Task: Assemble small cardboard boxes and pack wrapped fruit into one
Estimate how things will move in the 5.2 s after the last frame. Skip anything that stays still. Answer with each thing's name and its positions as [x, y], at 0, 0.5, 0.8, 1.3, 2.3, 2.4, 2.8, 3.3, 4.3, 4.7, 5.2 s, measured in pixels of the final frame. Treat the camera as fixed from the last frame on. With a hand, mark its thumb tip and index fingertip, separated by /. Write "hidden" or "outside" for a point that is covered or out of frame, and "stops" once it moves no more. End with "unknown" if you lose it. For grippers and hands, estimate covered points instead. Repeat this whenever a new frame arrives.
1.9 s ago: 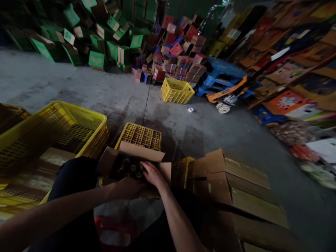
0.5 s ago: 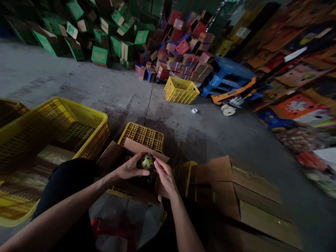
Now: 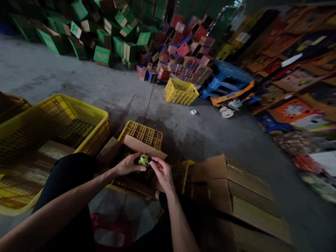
left hand: [146, 169]/[148, 156] [145, 161]/[144, 153] [143, 154]/[140, 154] [141, 152]/[138, 155] [142, 160]/[142, 147] [142, 160]/[144, 149] [141, 153]/[138, 154] [140, 151]/[141, 150] [144, 160]/[146, 152] [144, 161]/[146, 153] [146, 163]/[147, 152]
right hand: [151, 161]/[150, 158] [158, 159]/[156, 156] [159, 158]/[157, 158] [158, 158]/[157, 158] [157, 160]/[159, 155] [157, 160]/[159, 155] [156, 160]/[158, 159] [158, 159]/[160, 159] [150, 162]/[152, 154] [151, 162]/[152, 154] [152, 162]/[156, 150]

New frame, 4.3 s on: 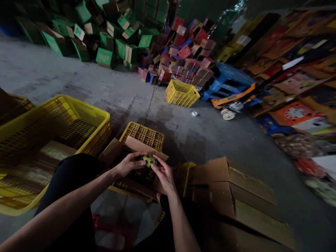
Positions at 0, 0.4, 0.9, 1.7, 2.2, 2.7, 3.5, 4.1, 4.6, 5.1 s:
left hand: [146, 162]/[147, 154] [145, 162]/[147, 154] [147, 164]/[148, 154] [147, 167]/[148, 156] [147, 164]/[149, 153] [146, 162]/[147, 154] [143, 157]/[143, 154] [142, 155]/[140, 157] stops
right hand: [152, 164]/[153, 155] [153, 164]/[154, 156] [153, 164]/[158, 152] [153, 166]/[156, 154] [151, 168]/[155, 157] [154, 164]/[156, 154] [153, 167]/[158, 152] [158, 163]/[158, 163] [162, 161]/[163, 162] [161, 161]/[160, 161]

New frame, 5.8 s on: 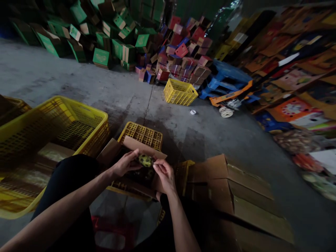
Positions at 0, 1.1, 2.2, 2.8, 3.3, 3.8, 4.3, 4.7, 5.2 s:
left hand: [139, 151]/[139, 155] [144, 160]/[145, 155] [142, 158]/[142, 151] [142, 157]/[144, 155] [142, 157]/[142, 157] [145, 183]/[139, 180] [143, 161]/[146, 158] [140, 151]/[143, 150] [142, 154]/[145, 157]
right hand: [154, 165]/[155, 166] [156, 165]/[158, 157] [153, 164]/[154, 159] [155, 162]/[155, 156] [155, 164]/[156, 166] [152, 165]/[152, 164] [153, 164]/[151, 161] [156, 161]/[155, 160] [157, 160]/[156, 160]

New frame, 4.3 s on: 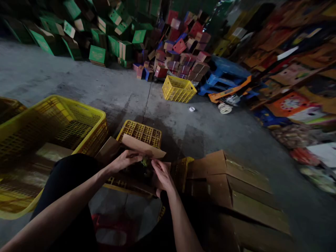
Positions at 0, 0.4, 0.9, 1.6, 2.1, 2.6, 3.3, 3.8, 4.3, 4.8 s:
left hand: [142, 158]/[145, 155] [139, 149]/[142, 148] [141, 152]/[144, 155] [141, 152]/[143, 151] [141, 154]/[144, 151] [142, 155]/[142, 151] [144, 160]/[146, 152] [143, 158]/[145, 153] [144, 155]/[144, 156] [141, 153]/[144, 154]
right hand: [152, 161]/[151, 159] [155, 159]/[154, 158] [156, 158]/[155, 157] [155, 158]/[153, 156] [152, 160]/[152, 152] [150, 162]/[152, 152] [157, 159]/[156, 158] stops

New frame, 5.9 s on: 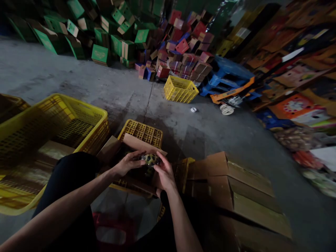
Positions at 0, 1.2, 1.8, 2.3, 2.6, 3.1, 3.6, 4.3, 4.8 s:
left hand: [144, 162]/[146, 152] [147, 166]/[146, 149] [144, 156]/[146, 157] [146, 157]/[148, 156] [144, 154]/[143, 147] [138, 155]/[140, 149] [131, 170]/[133, 170] [131, 171]/[131, 173] [134, 169]/[130, 170]
right hand: [154, 164]/[157, 151] [157, 159]/[153, 156] [158, 158]/[155, 155] [155, 161]/[154, 156] [151, 165]/[156, 151] [151, 165]/[152, 157] [145, 175]/[142, 169] [132, 160]/[131, 158] unknown

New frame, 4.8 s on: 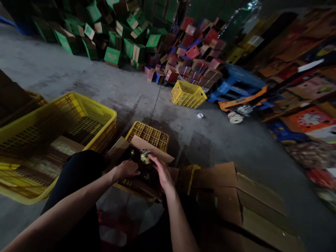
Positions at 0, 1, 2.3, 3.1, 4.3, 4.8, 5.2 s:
left hand: [140, 171]/[136, 172] [158, 170]/[160, 160] [151, 153]/[148, 155] [149, 154]/[146, 153] [148, 151]/[147, 153] [151, 154]/[151, 155] [154, 163]/[153, 150]

